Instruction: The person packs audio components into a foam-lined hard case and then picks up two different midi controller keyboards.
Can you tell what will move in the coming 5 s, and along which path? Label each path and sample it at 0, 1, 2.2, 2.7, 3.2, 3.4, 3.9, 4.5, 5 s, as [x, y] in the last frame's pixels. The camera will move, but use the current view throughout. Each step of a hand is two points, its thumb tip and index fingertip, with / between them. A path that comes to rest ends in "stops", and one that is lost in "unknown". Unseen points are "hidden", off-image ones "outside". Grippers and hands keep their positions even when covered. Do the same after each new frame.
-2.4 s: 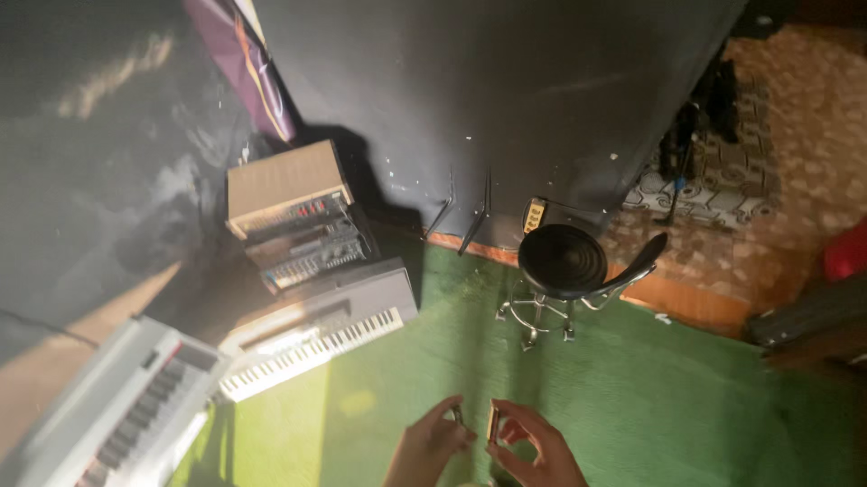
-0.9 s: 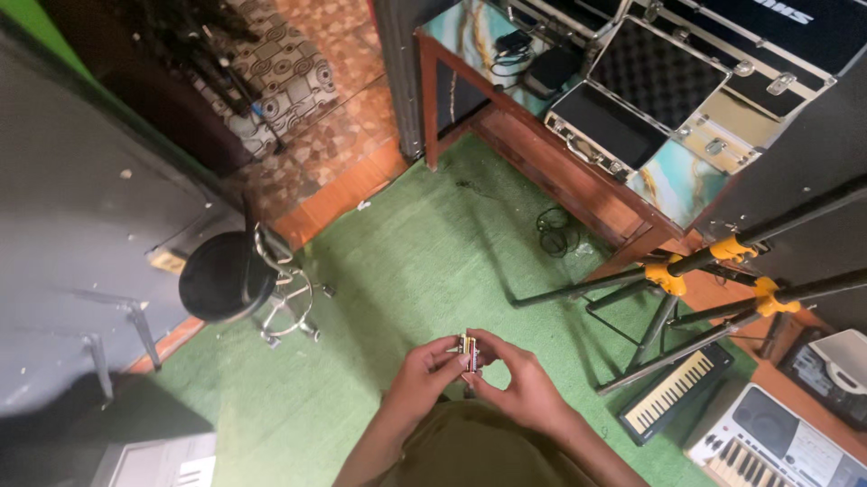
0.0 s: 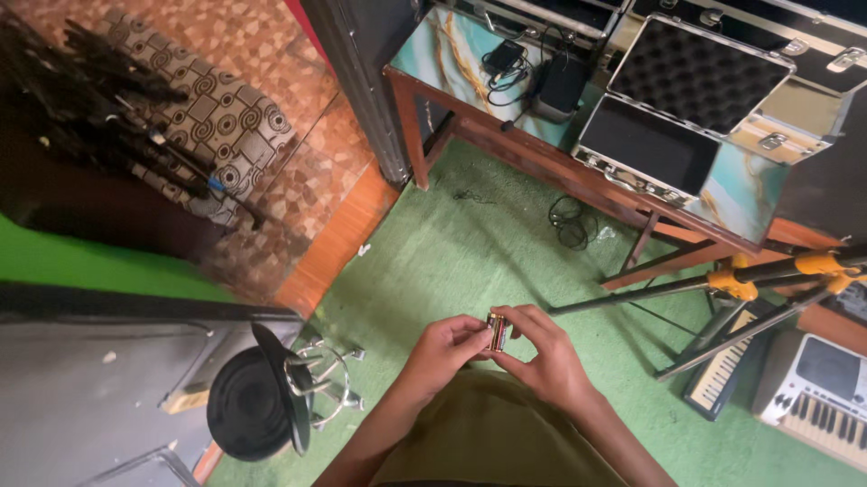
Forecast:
pair of AA batteries: [496, 333] [524, 125] [479, 22] [486, 50] [486, 43] stops
left hand: [487, 333]/[493, 330] [527, 141]/[514, 146] [480, 31]/[480, 40] [489, 62]/[483, 63] [478, 20]/[478, 16] [475, 17]/[478, 15] [483, 15]/[488, 11] [485, 12]/[490, 10] [493, 20]/[498, 19]
right hand: [494, 355]/[495, 309] [529, 138]/[527, 99] [475, 19]/outside [481, 46]/[497, 23] [502, 24]/[514, 14] [514, 37]/[527, 31] [529, 34]/[542, 25] [537, 38]/[553, 30] [552, 50]/[574, 38]

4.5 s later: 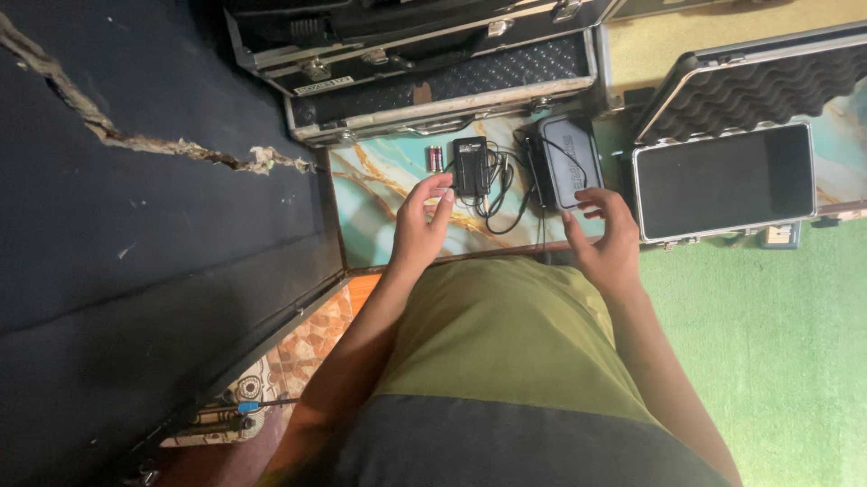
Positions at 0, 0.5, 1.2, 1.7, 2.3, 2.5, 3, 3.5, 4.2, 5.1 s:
black Shure wireless receiver: [566, 161] [566, 161] [566, 161] [566, 161] [566, 161] [566, 161] [565, 159] [564, 160] [630, 140] [659, 148]
left hand: [452, 194]/[449, 176] [469, 197]/[465, 178] [530, 195]/[524, 175] [557, 195]/[551, 173] [573, 198]/[561, 165] [574, 185]/[561, 161] [559, 177]/[540, 150] [553, 179]/[527, 155] [564, 167]/[560, 137] [619, 167]/[581, 120]
right hand: [565, 215]/[581, 194] [592, 215]/[616, 186] [655, 206]/[677, 165] [683, 201]/[708, 159] [698, 198]/[718, 146] [655, 184]/[667, 139] [570, 183]/[600, 137] [577, 185]/[599, 151] [671, 159]/[688, 118] [707, 144]/[695, 112]

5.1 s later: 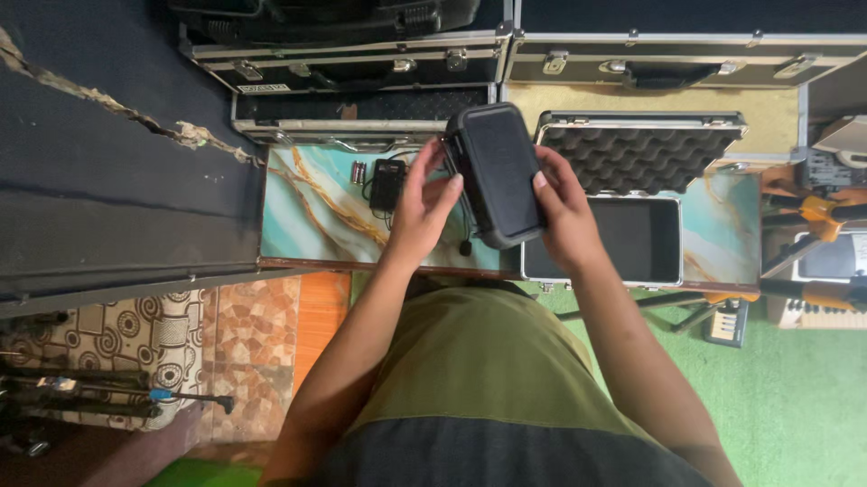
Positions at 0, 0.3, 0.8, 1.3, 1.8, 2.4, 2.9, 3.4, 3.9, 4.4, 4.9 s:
black Shure wireless receiver: [496, 174] [499, 196] [501, 195] [466, 214] [493, 220] [579, 249] [589, 240] [589, 237] [599, 239] stops
black headset microphone: [463, 223] [463, 223] [463, 223] [463, 223] [463, 223] [463, 223] [463, 223] [463, 223] [463, 223] [463, 223] [438, 162]
left hand: [456, 182]/[435, 140] [468, 190]/[451, 139] [449, 178]/[444, 156] [448, 187]/[427, 146] [469, 223]/[473, 183] [561, 224]/[550, 197] [565, 227]/[549, 210] [555, 225]/[544, 210] [549, 224]/[538, 209] [449, 197]/[441, 181] [414, 175]/[400, 159]
right hand: [536, 178]/[533, 152] [540, 188]/[502, 193] [571, 199]/[547, 192] [492, 275]/[513, 239] [493, 245]/[514, 215] [633, 248]/[635, 226] [637, 237]/[642, 237] [632, 232]/[637, 236] [634, 243]/[655, 223] [542, 221]/[544, 206] [461, 195]/[472, 186]

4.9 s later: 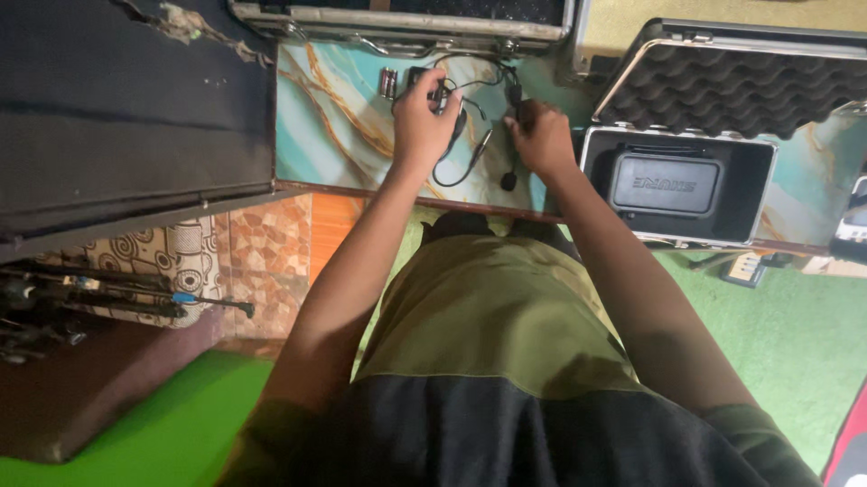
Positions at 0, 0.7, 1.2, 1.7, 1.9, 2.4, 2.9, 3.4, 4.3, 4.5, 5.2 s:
black headset microphone: [513, 92] [518, 64] [576, 85] [647, 130] [664, 136] [660, 134] [678, 141] [664, 140] [645, 203] [629, 205] [644, 216]
left hand: [458, 92]/[443, 69] [444, 122]/[436, 105] [498, 162]/[487, 141] [583, 203]/[567, 190] [607, 209]/[593, 186] [617, 216]/[600, 163] [640, 216]/[660, 138] [623, 147]/[628, 132] [607, 193]/[616, 142] [603, 189]/[613, 142] [610, 224]/[613, 140]
right hand: [509, 119]/[524, 108] [529, 98]/[532, 91] [608, 117]/[604, 93] [701, 143]/[700, 129] [730, 153]/[719, 131] [719, 154]/[706, 139] [735, 175]/[737, 156] [737, 166]/[742, 154] [683, 216]/[713, 187] [675, 226]/[673, 207] [706, 231]/[696, 217]

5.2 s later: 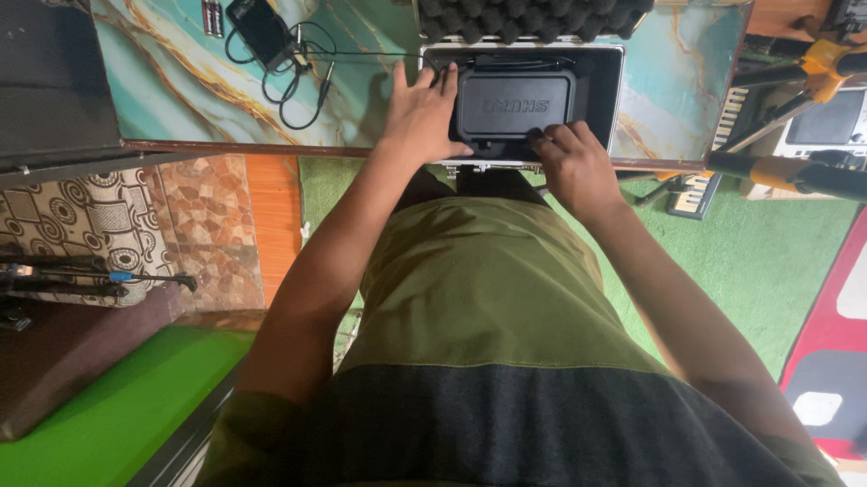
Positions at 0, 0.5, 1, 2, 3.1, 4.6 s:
black Shure wireless receiver: [515, 104] [515, 104] [515, 104] [542, 107] [550, 106] [563, 104]
black headset microphone: [499, 146] [497, 147] [498, 145] [521, 155] [531, 153] [532, 152]
left hand: [464, 158]/[449, 62] [466, 160]/[449, 65] [466, 158]/[456, 64] [485, 158]/[476, 75] [495, 144]/[481, 77] [506, 126]/[492, 90]
right hand: [546, 154]/[535, 140] [532, 172]/[548, 163] [535, 164]/[552, 131] [566, 141]/[604, 100] [601, 129]/[614, 131] [613, 131]/[627, 110]

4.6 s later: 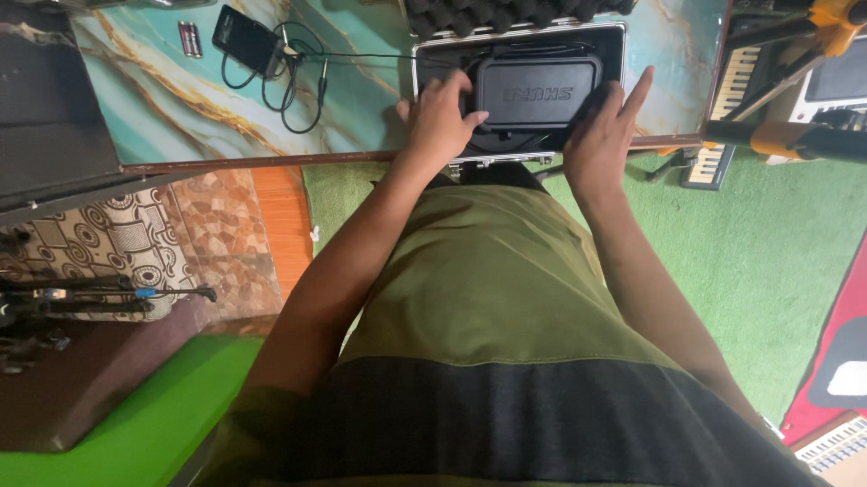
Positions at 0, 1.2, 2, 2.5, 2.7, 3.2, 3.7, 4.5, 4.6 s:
black headset microphone: [512, 143] [455, 92] stops
black bodypack transmitter: [248, 41] [248, 41] [248, 41] [247, 38] [244, 38] [243, 33] [272, 77] [412, 106] [408, 94]
left hand: [483, 120]/[466, 85] [342, 127]/[307, 67] [179, 113]/[142, 75] [234, 69]/[229, 35] [240, 68]/[234, 36] [239, 54]/[227, 23] [265, 97]/[228, 34] [383, 98]/[368, 52] [378, 87]/[365, 48]
right hand: [594, 114]/[606, 91] [504, 131]/[516, 90] [238, 90]/[223, 56] [277, 81]/[286, 78] [293, 94]/[299, 90] [341, 118]/[346, 114] [386, 102]/[387, 68] [447, 110]/[445, 78] [445, 118]/[442, 104]

